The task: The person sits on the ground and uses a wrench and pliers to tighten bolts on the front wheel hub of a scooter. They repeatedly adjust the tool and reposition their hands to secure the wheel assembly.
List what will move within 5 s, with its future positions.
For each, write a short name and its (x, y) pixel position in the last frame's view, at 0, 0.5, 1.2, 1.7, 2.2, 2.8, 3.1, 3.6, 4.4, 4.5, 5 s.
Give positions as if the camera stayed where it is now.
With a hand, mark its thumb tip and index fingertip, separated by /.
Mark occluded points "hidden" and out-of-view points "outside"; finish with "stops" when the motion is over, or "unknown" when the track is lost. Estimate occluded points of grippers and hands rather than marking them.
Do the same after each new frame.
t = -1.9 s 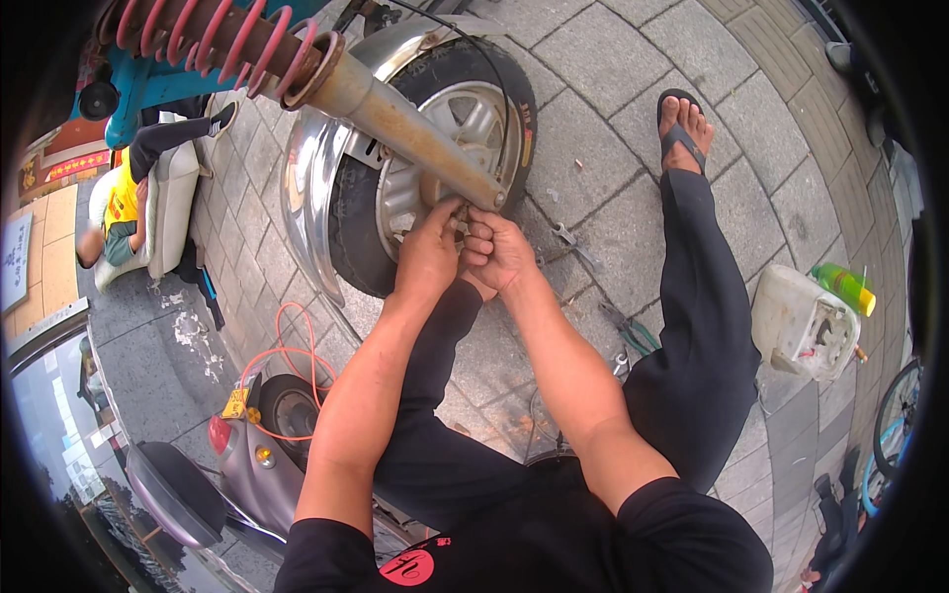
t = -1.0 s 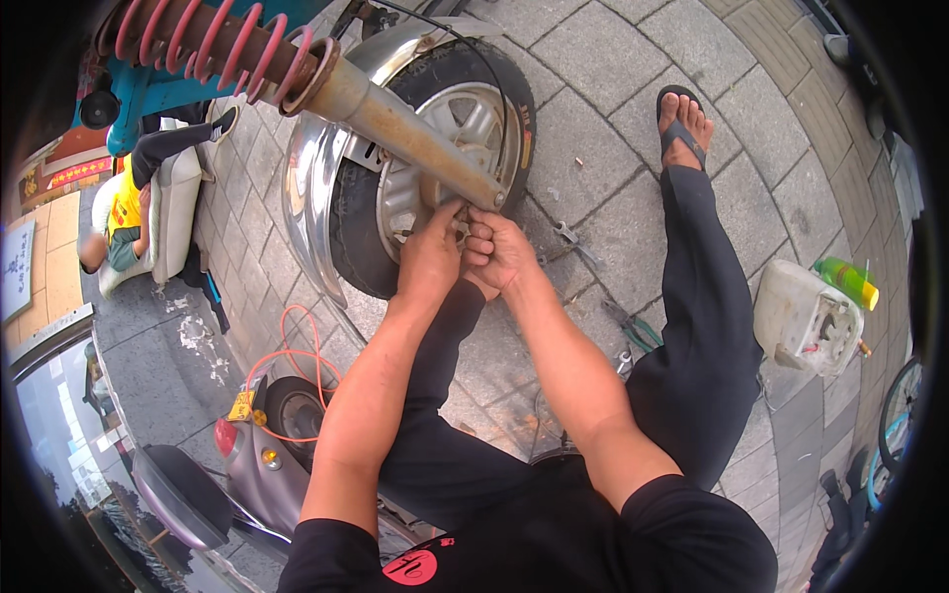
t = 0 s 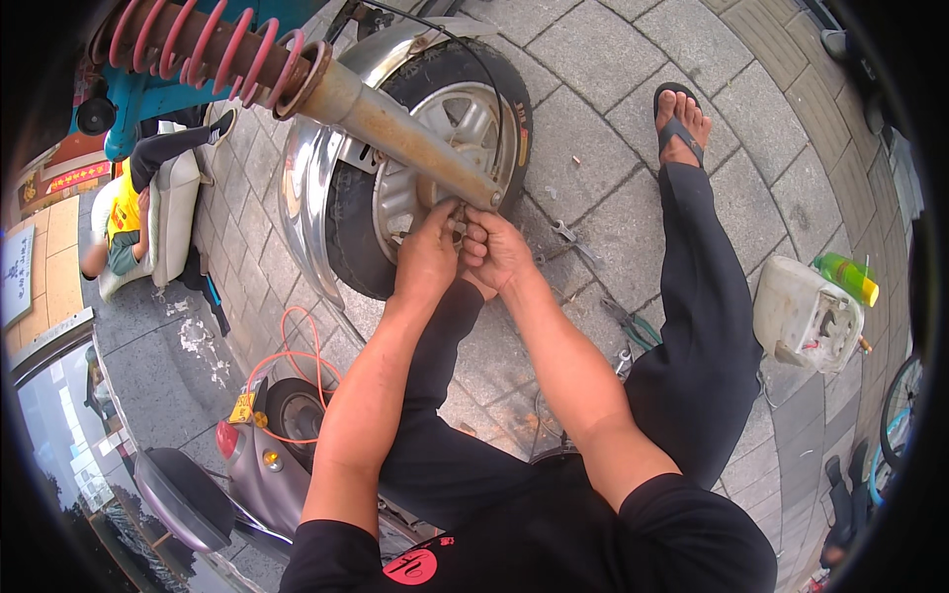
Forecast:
left hand: (451, 222)/(454, 201) (450, 224)/(454, 203) (450, 223)/(453, 203) (451, 223)/(454, 202) (452, 221)/(453, 199) (451, 221)/(452, 199) (450, 222)/(454, 202) (450, 224)/(451, 210) (449, 217)/(459, 235) stops

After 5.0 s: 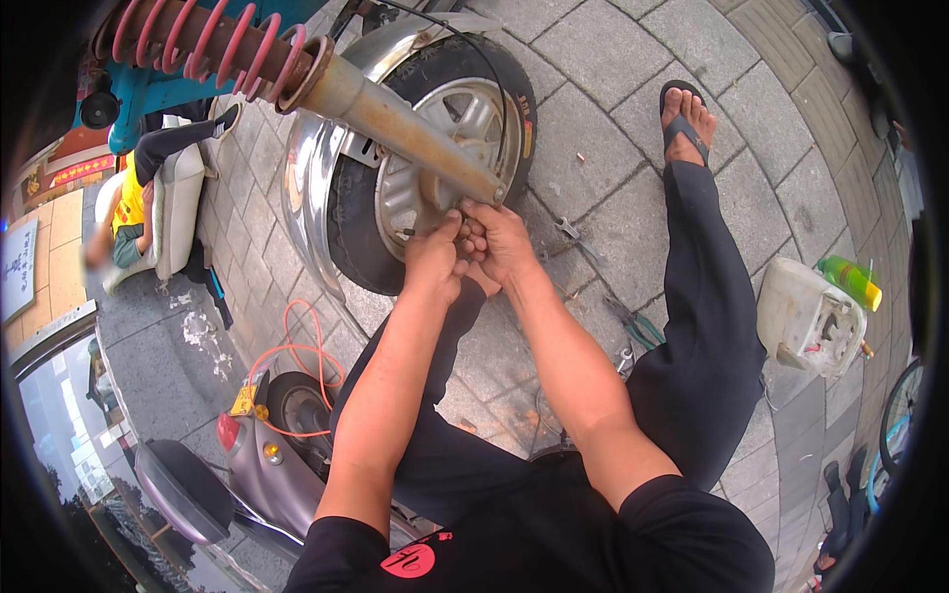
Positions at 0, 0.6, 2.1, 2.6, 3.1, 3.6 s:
right hand: (467, 203)/(473, 210) (459, 197)/(466, 209) (547, 266)/(552, 261) (602, 310)/(600, 304) (589, 295)/(590, 286) (602, 304)/(598, 300)

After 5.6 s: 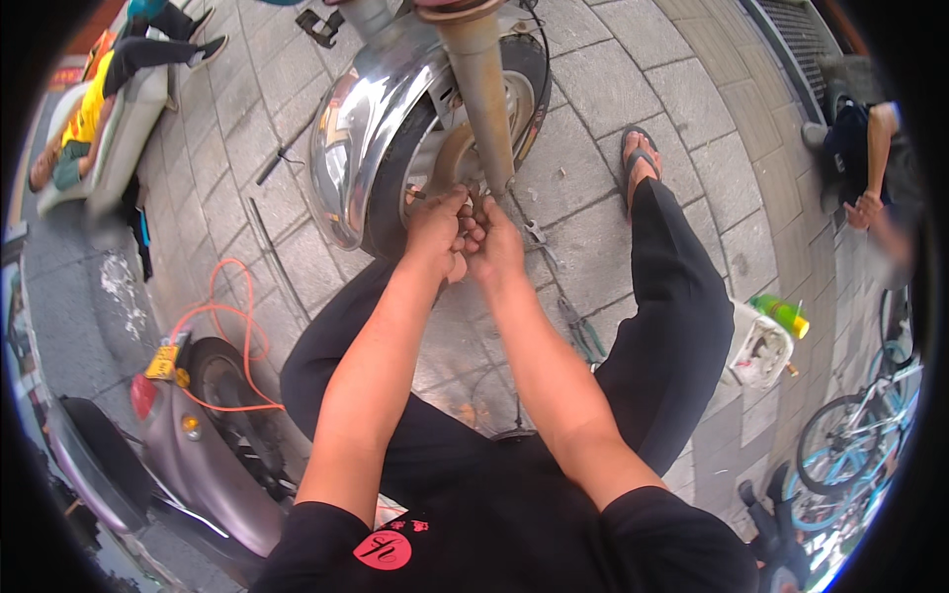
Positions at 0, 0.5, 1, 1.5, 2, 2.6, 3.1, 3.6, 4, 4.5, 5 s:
left hand: (463, 188)/(467, 201) (458, 200)/(455, 182) (463, 192)/(460, 188) (462, 193)/(464, 192) (462, 203)/(463, 194) (473, 192)/(464, 192) (467, 193)/(454, 188) (466, 190)/(454, 182) (463, 191)/(452, 184) (456, 192)/(447, 188) (448, 190)/(447, 194)
right hand: (489, 200)/(475, 200) (471, 188)/(467, 195) (474, 192)/(466, 197) (475, 191)/(463, 189) (473, 194)/(468, 199) (475, 191)/(469, 191) (478, 192)/(471, 192) (476, 198)/(466, 192) (470, 209)/(468, 193) (460, 211)/(472, 190) (455, 214)/(459, 196)

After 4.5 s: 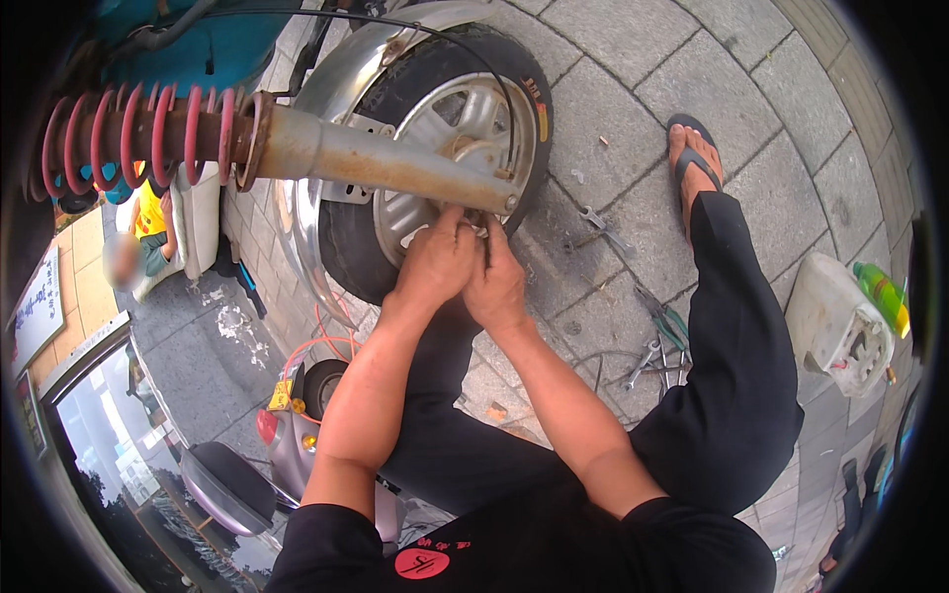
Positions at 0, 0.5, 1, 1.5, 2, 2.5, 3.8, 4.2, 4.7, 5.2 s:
right hand: (477, 240)/(488, 211) (478, 241)/(481, 216) (473, 244)/(477, 218) (478, 246)/(485, 213) (472, 253)/(484, 214) (464, 253)/(485, 214) (480, 242)/(482, 216) (482, 245)/(484, 220) (477, 254)/(472, 244) (459, 236)/(446, 245)

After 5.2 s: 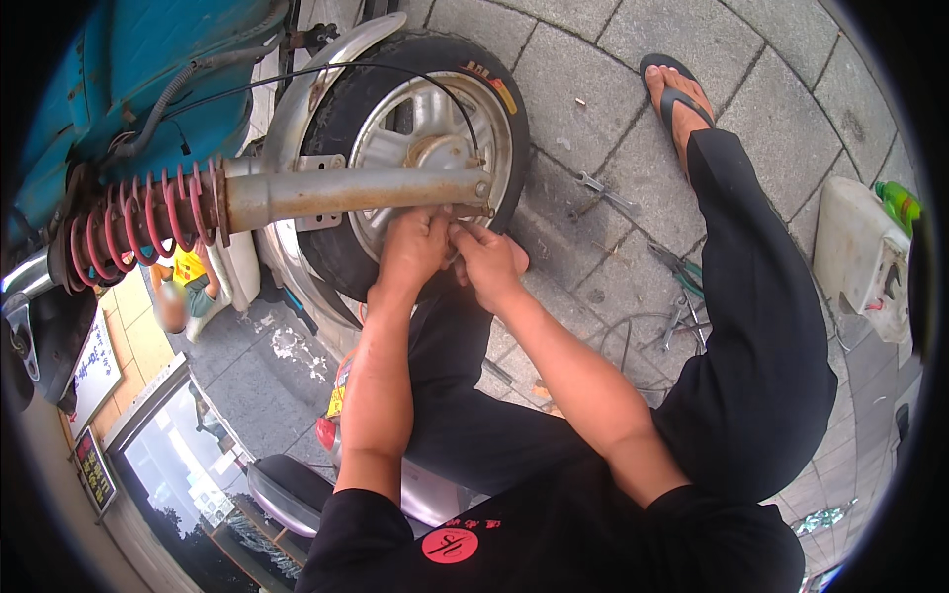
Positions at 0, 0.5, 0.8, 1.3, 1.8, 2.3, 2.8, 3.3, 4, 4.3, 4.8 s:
left hand: (447, 207)/(452, 219) (442, 212)/(443, 215) (440, 218)/(446, 213) (430, 227)/(444, 200) (431, 231)/(448, 200) (430, 238)/(446, 204) (437, 233)/(450, 204) (431, 233)/(446, 202) (434, 229)/(449, 206) (436, 226)/(450, 205) (448, 228)/(452, 203)
right hand: (451, 229)/(442, 240) (452, 222)/(442, 227) (451, 221)/(439, 225) (448, 224)/(444, 226) (447, 221)/(444, 223) (448, 216)/(441, 225) (446, 218)/(443, 229) (449, 218)/(446, 225) (445, 222)/(444, 230) (449, 221)/(442, 230) (473, 230)/(466, 233)

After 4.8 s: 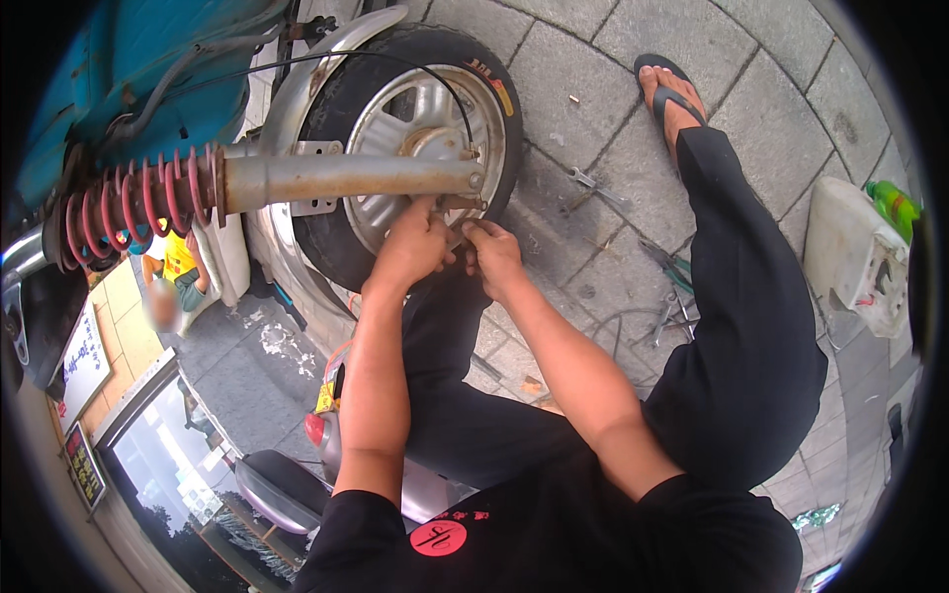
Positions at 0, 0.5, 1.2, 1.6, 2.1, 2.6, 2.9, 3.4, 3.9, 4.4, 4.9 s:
small dark wrench: (580, 202) (580, 202) (580, 202) (580, 202) (580, 202) (587, 217) (592, 226) (494, 206) (484, 194) (475, 200) (453, 220)
left hand: (441, 220)/(445, 195) (443, 214)/(436, 204) (450, 197)/(464, 202) (451, 192)/(464, 197) (447, 200)/(458, 205) (447, 208)/(457, 208) (453, 194)/(466, 193) (455, 192)/(469, 196) (457, 192)/(468, 197) (456, 190)/(470, 193) (455, 184)/(462, 195)
right hand: (465, 224)/(458, 226) (488, 219)/(484, 223) (565, 228)/(569, 225) (667, 213)/(677, 204) (631, 204)/(629, 186) (603, 217)/(601, 207) (605, 239)/(612, 233) (535, 221)/(524, 193) (519, 212)/(512, 188) (517, 213)/(507, 189) (471, 202)/(487, 187)

